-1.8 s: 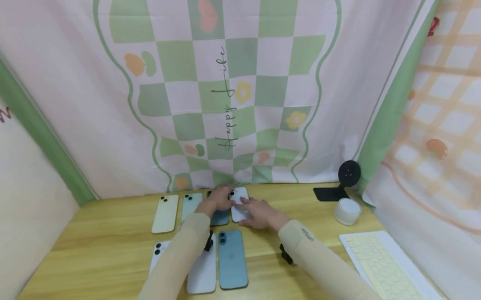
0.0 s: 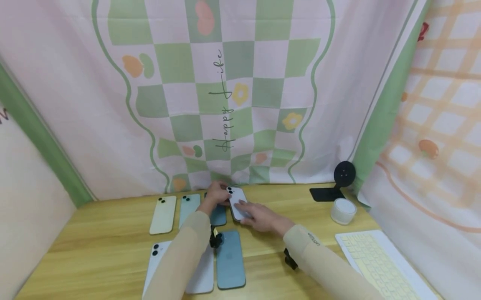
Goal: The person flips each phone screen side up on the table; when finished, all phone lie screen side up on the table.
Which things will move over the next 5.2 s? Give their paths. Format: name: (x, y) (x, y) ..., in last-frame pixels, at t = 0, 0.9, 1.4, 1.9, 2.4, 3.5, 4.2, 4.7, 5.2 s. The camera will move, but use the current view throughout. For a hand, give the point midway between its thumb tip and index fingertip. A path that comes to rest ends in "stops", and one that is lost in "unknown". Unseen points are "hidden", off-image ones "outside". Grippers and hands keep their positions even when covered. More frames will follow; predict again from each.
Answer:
left hand: (239, 192) (242, 184) (249, 185) (253, 184) (253, 195) (252, 204) (226, 198) (221, 198) (218, 193)
right hand: (247, 211) (255, 191) (258, 197) (256, 200) (261, 202) (258, 200) (233, 205) (223, 218) (222, 216)

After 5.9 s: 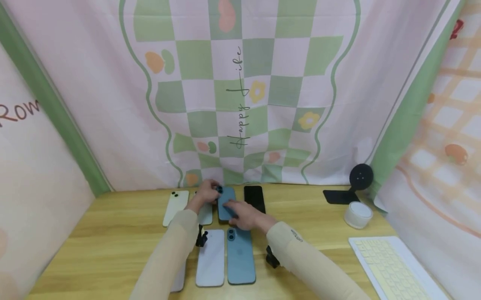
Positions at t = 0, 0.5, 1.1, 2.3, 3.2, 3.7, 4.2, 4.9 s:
left hand: (230, 191) (230, 184) (232, 184) (242, 198) (237, 202) (231, 198) (211, 196) (209, 198)
right hand: (236, 212) (243, 198) (244, 196) (250, 201) (242, 202) (239, 196) (216, 207) (211, 217)

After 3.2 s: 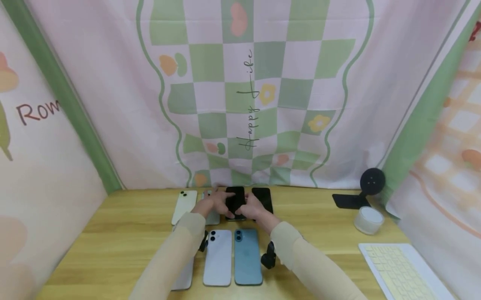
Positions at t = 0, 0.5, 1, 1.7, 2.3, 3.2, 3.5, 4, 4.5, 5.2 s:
left hand: (244, 203) (239, 199) (219, 196) (217, 198) (216, 191) (214, 192) (213, 191) (211, 190) (223, 184) (229, 185)
right hand: (250, 203) (247, 197) (224, 207) (218, 217) (218, 216) (217, 213) (219, 211) (225, 201) stops

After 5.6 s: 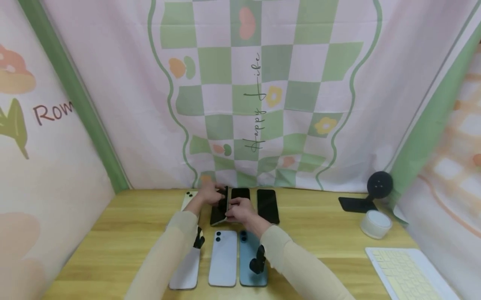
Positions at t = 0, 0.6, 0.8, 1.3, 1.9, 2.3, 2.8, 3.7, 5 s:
left hand: (234, 193) (231, 204) (230, 206) (229, 207) (228, 209) (224, 204) (202, 197) (199, 198) (195, 196)
right hand: (237, 208) (236, 206) (235, 208) (229, 210) (227, 209) (226, 204) (206, 209) (202, 218) (201, 217)

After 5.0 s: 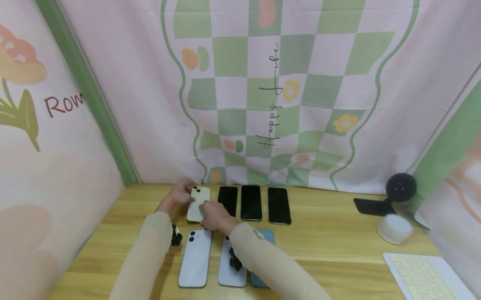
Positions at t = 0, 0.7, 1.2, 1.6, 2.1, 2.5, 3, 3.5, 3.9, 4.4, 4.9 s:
left hand: (205, 192) (203, 190) (205, 185) (215, 187) (219, 187) (218, 190) (215, 198) (210, 200) (210, 201) (210, 202) (214, 197)
right hand: (210, 215) (209, 206) (213, 200) (218, 200) (215, 204) (219, 207) (216, 204) (212, 203) (211, 204) (210, 204) (219, 201)

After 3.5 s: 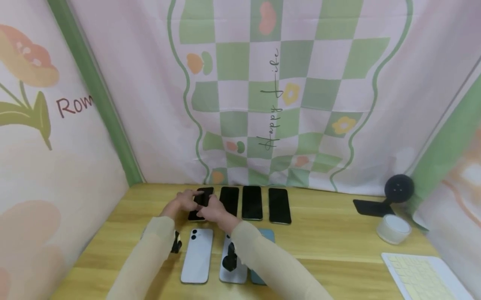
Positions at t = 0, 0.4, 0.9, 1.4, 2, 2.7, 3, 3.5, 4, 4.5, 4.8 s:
left hand: (212, 200) (212, 200) (212, 201) (216, 197) (259, 224) (269, 243) (269, 243) (267, 234) stops
right hand: (214, 202) (212, 203) (212, 204) (221, 201) (265, 236) (271, 271) stops

